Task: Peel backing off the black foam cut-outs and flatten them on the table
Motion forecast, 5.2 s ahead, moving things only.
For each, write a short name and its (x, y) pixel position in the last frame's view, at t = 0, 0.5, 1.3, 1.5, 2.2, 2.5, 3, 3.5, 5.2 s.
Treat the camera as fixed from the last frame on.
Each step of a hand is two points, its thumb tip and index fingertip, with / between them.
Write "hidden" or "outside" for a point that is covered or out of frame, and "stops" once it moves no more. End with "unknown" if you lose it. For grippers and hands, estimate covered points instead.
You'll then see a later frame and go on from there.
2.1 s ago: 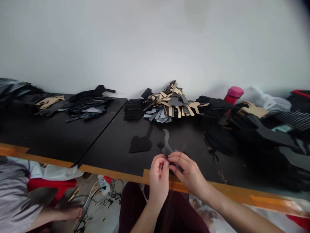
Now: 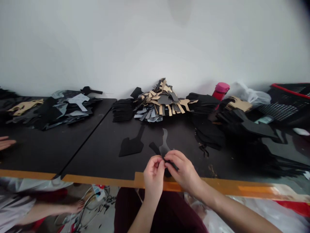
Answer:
dark grey foam cut-out: (165, 150) (165, 151) (168, 152) (168, 152) (168, 152) (169, 152) (170, 152) (171, 153) (286, 157)
left hand: (163, 161)/(163, 161) (164, 162)/(163, 165) (167, 161)/(168, 163) (167, 162)/(167, 164) (167, 161)/(166, 164) (167, 162)/(167, 165) (168, 162)/(166, 164) (172, 164)/(171, 167) outside
right hand: (170, 162)/(165, 160) (169, 164)/(166, 161) (173, 164)/(169, 162) (173, 164)/(170, 162) (173, 164)/(169, 162) (173, 163)/(170, 162) (173, 164)/(170, 163) (177, 165)/(172, 163) outside

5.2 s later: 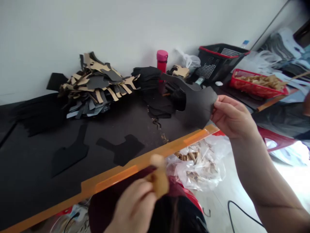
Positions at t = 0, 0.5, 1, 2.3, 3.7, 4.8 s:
dark grey foam cut-out: (198, 107) (239, 130) (179, 136) (121, 152) (122, 150) (126, 152)
tan backing paper: (159, 179) (196, 156) hidden hidden hidden hidden
left hand: (164, 199)/(169, 196) (193, 160)/(195, 163) (177, 163)/(175, 151) (114, 159)/(113, 154) (113, 155)/(114, 152) (115, 157)/(116, 153)
right hand: (215, 103)/(215, 104) (255, 126)/(251, 125) (196, 150)/(194, 148) (132, 143)/(129, 144) (134, 143)/(130, 144) (135, 145)/(135, 142)

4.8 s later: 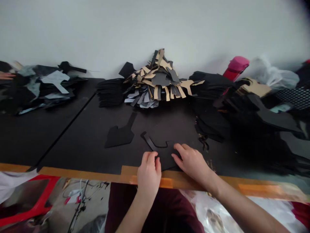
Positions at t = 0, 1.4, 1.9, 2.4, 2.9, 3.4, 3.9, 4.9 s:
dark grey foam cut-out: (166, 157) (163, 155) (165, 153) (165, 156) (166, 157) (164, 163) (163, 168) (299, 147)
black fabric piece: (166, 160) (166, 160) (166, 160) (166, 160) (166, 160) (164, 167) (165, 171) (297, 150)
left hand: (156, 158)/(157, 155) (157, 162)/(159, 157) (157, 162)/(159, 157) (157, 161)/(158, 156) (159, 163)/(157, 158) (156, 165)/(156, 164) (167, 168)/(158, 154) (157, 165)/(161, 161)
right hand: (175, 154)/(176, 151) (148, 138)/(145, 137) (145, 136)/(143, 133) (144, 138)/(141, 135) (139, 133)/(141, 129) (171, 154)/(170, 151) (174, 164)/(173, 152) (215, 122)/(213, 113)

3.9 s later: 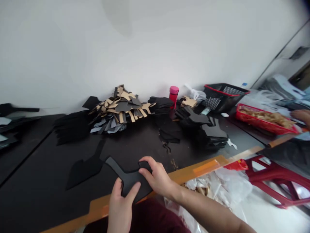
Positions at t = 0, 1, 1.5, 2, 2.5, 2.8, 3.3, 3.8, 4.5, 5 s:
dark grey foam cut-out: (134, 182) (210, 133) hidden hidden hidden hidden hidden hidden hidden hidden
black fabric piece: (135, 184) (211, 134) hidden hidden hidden hidden hidden hidden hidden hidden
dark grey foam cut-out: hidden hidden hidden hidden (122, 105) (122, 92) (126, 176) (118, 197) (116, 184) (122, 185)
tan backing paper: hidden hidden hidden hidden hidden (122, 91) (106, 159) (75, 213) hidden hidden
black fabric piece: hidden (169, 132) (167, 130) (136, 162) (139, 158) stops
black fabric piece: (85, 171) (85, 171) (88, 170) (94, 172) (99, 174) (99, 173) (97, 175) stops
left hand: (135, 179)/(129, 172) (128, 182)/(133, 176) (83, 181)/(83, 171) (79, 187)/(88, 180) (85, 188)/(90, 183) (84, 190)/(89, 184) (115, 175)/(116, 168) (117, 205)/(100, 202) (122, 206)/(127, 196) (123, 204)/(125, 199)
right hand: (141, 173)/(140, 163) (170, 130)/(169, 124) (170, 125)/(166, 120) (135, 158)/(132, 159) (123, 106)/(122, 104) (127, 90)/(126, 92) (147, 165)/(136, 162) (134, 192)/(136, 188) (130, 194)/(131, 194) (128, 196)/(130, 196)

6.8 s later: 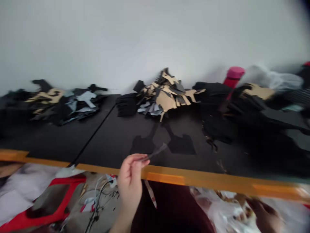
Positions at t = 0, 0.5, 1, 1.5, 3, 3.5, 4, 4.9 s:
dark grey foam cut-out: (153, 155) (147, 155) (177, 165) (200, 137) (181, 154) stops
left hand: (138, 160)/(141, 158) (137, 166)/(139, 163) (177, 189)/(174, 183) (180, 157)/(178, 148) (172, 149)/(173, 146) (173, 155)/(173, 149) stops

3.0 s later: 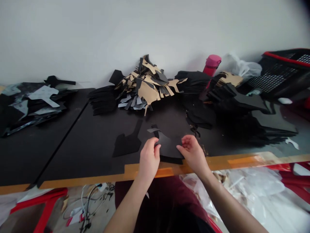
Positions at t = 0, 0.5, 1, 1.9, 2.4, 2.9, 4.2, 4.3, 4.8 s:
left hand: (158, 145)/(159, 141) (160, 150)/(160, 144) (159, 149)/(158, 144) (160, 149)/(159, 144) (159, 150)/(159, 144) (159, 149)/(158, 144) (159, 152)/(158, 146) stops
right hand: (178, 145)/(182, 140) (178, 150)/(176, 145) (178, 150)/(174, 145) (179, 151)/(176, 145) (177, 150)/(174, 145) (176, 150)/(174, 148) (159, 136)/(156, 129) (156, 132)/(154, 130) (156, 129)/(157, 128)

